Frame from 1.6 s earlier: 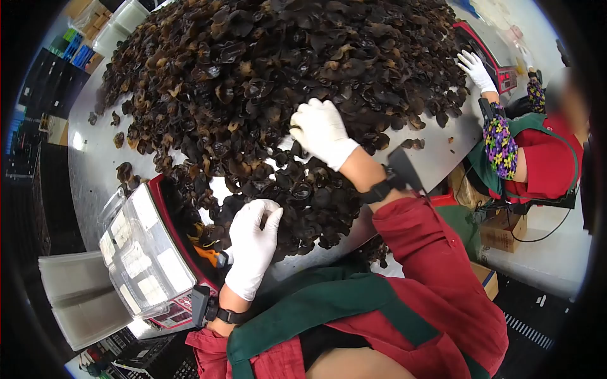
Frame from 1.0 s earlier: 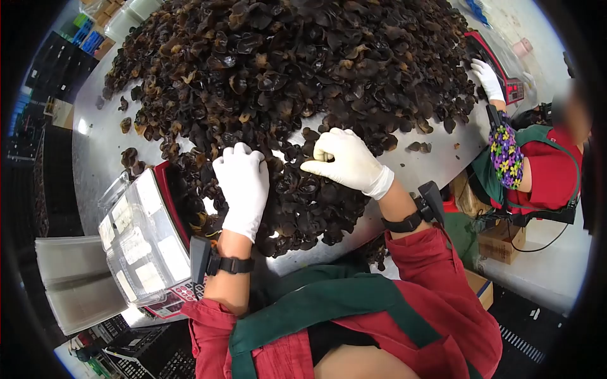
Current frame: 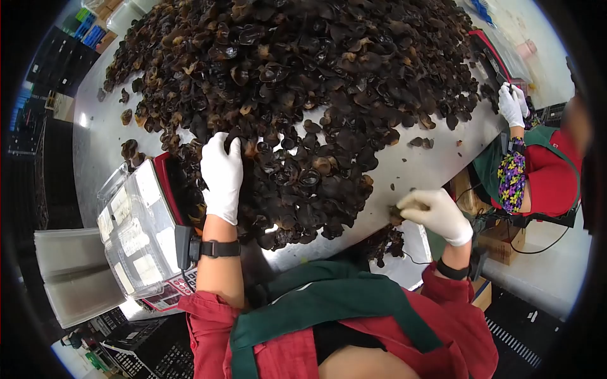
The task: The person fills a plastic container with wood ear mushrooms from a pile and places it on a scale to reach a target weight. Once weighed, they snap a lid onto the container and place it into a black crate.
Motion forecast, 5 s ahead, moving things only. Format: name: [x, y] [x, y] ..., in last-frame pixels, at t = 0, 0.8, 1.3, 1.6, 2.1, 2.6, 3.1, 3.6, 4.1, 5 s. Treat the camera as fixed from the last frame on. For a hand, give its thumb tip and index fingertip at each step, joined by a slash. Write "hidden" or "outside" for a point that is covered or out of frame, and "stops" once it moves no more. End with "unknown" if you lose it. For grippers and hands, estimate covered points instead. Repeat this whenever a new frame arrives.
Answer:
brown wood ear mushroom piece: [230, 144] [255, 192] [272, 193] [338, 178] hidden hidden hidden hidden hidden hidden
dark wood ear mushroom piece: hidden hidden hidden hidden hidden [223, 181] [239, 194] hidden hidden hidden
tan wood ear mushroom piece: hidden hidden hidden hidden hidden hidden hidden hidden [261, 164] [395, 216]
left hand: [234, 139]/[224, 135] [249, 185]/[243, 178] [267, 190]/[262, 182] [293, 182]/[298, 173] [232, 146]/[232, 135] [235, 181]/[231, 168] [248, 207]/[244, 179] [224, 130]/[214, 122] [260, 174]/[255, 165] [314, 275]/[320, 257]
right hand: [403, 213]/[404, 208] [278, 144]/[282, 128] [276, 210]/[267, 161] [332, 185]/[323, 171] [414, 225]/[413, 207] [252, 158]/[247, 150] [247, 152]/[236, 140] [279, 142]/[283, 135] [299, 179]/[287, 153] [391, 221]/[396, 213]

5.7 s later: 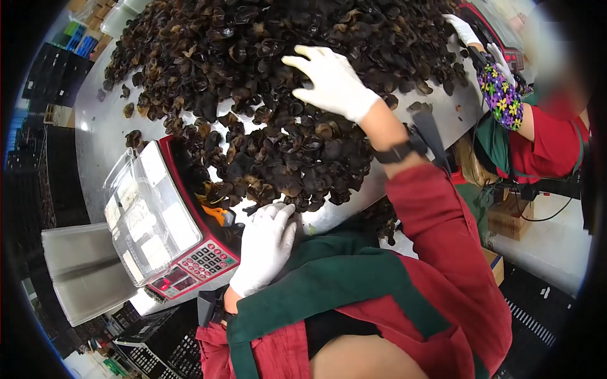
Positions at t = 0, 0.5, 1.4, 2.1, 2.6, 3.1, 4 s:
left hand: [291, 226]/[291, 207] [247, 196]/[251, 170] [249, 186]/[250, 179] [263, 206]/[261, 191] [218, 126]/[214, 111] [242, 147]/[235, 135] [195, 118]/[196, 118]
right hand: [298, 89]/[288, 57] [303, 144]/[296, 128] [285, 132]/[267, 112] [274, 118]/[276, 114] [267, 106]/[276, 103] [248, 82]/[243, 70] [299, 96]/[307, 90]

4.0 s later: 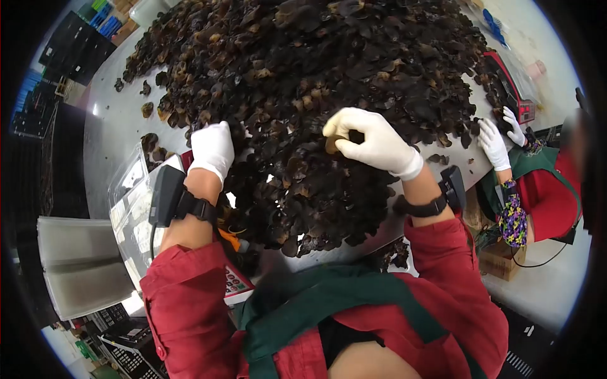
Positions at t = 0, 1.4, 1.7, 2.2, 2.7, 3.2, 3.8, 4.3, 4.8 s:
olive-brown wood ear mushroom piece: [335, 144] [424, 166] hidden hidden hidden hidden hidden hidden hidden
left hand: [221, 137]/[222, 137] [348, 170]/[341, 156] [381, 179]/[382, 175] [310, 133]/[309, 125] [361, 164]/[373, 148] [346, 143]/[342, 140] [392, 301]/[409, 269] [404, 301]/[412, 293] [347, 178]/[350, 159]
right hand: [340, 145]/[348, 141] [417, 154]/[422, 168] [448, 224]/[448, 223] [414, 215]/[409, 204] [416, 250]/[409, 247] [406, 192]/[404, 164] [352, 110]/[354, 109] [451, 208]/[458, 209] [327, 141]/[326, 113]

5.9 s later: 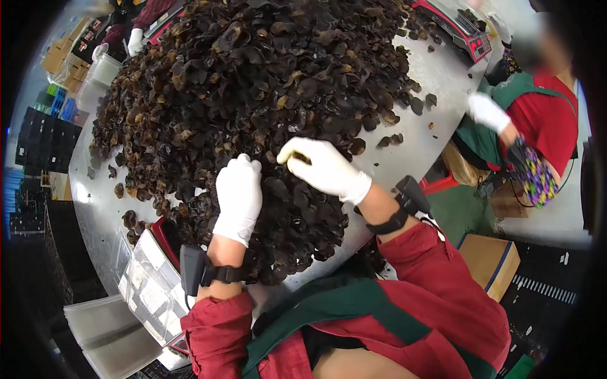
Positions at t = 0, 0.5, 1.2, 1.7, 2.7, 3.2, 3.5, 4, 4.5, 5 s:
small dark wood ear mushroom piece: hidden hidden hidden hidden [238, 168] [377, 219] hidden hidden hidden hidden
left hand: [255, 173]/[253, 171] [276, 197]/[276, 195] [266, 166]/[254, 138] [264, 215]/[246, 187] [248, 243]/[245, 233] [234, 236]/[237, 240] [229, 235]/[236, 239] [237, 242]/[240, 246] [242, 240]/[242, 246] [241, 239]/[241, 239]
right hand: [289, 162]/[283, 157] [299, 209]/[284, 175] [408, 237]/[401, 228] [228, 157]/[221, 154] [233, 169]/[228, 166] [380, 207]/[372, 205] [321, 220]/[318, 211] [242, 245]/[243, 236] [198, 135]/[190, 128] [213, 154]/[221, 159]

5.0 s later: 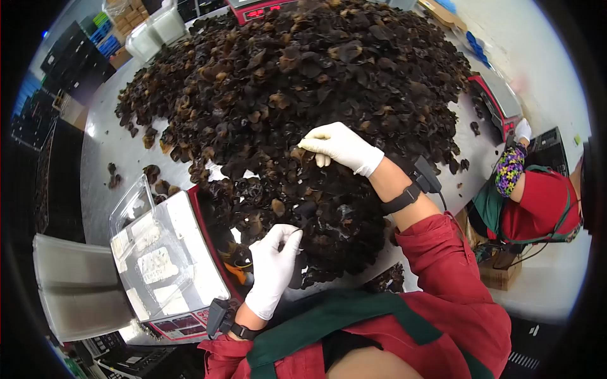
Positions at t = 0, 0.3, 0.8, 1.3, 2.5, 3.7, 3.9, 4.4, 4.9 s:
dark wood ear mushroom piece: hidden hidden [356, 173] [394, 202] [424, 243] hidden hidden hidden hidden
left hand: [299, 233]/[296, 233] [295, 235]/[293, 232] [295, 232]/[296, 221] [319, 212]/[318, 197] [330, 208]/[329, 204] [330, 222]/[326, 220] [327, 215]/[324, 210] [305, 224]/[306, 218] [298, 231]/[300, 225]
right hand: [302, 144]/[302, 152] [304, 151]/[300, 155] [358, 161]/[346, 165] [390, 181]/[385, 192] [416, 232]/[412, 241] [407, 265]/[411, 261] [429, 229]/[430, 220] [437, 126]/[436, 125] [441, 127]/[442, 124]

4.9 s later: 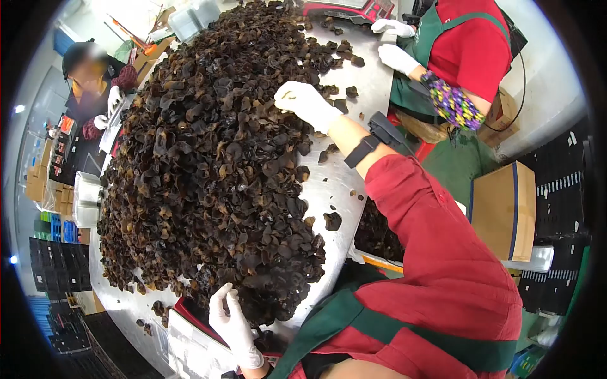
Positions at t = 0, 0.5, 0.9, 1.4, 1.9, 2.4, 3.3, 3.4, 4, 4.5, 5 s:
brown wood ear mushroom piece: [285, 111] [391, 193] hidden hidden hidden hidden hidden hidden hidden hidden hidden
handful of wood ear mushrooms: hidden hidden hidden hidden hidden [258, 241] [206, 371] [200, 357] stops
left hand: [230, 293]/[230, 287] [237, 319]/[237, 313] [251, 340]/[252, 335] [258, 370]/[263, 373] [267, 347]/[266, 348] outside outside outside outside/[196, 378] outside/[199, 378] outside
right hand: [275, 104]/[274, 101] [389, 182]/[384, 182] [354, 214]/[351, 203] [276, 300]/[249, 279] [258, 273]/[260, 270] [231, 256]/[229, 252] outside/[180, 374] [208, 344]/[183, 328] [231, 293]/[226, 280] [203, 267]/[200, 268] [179, 277]/[182, 265]

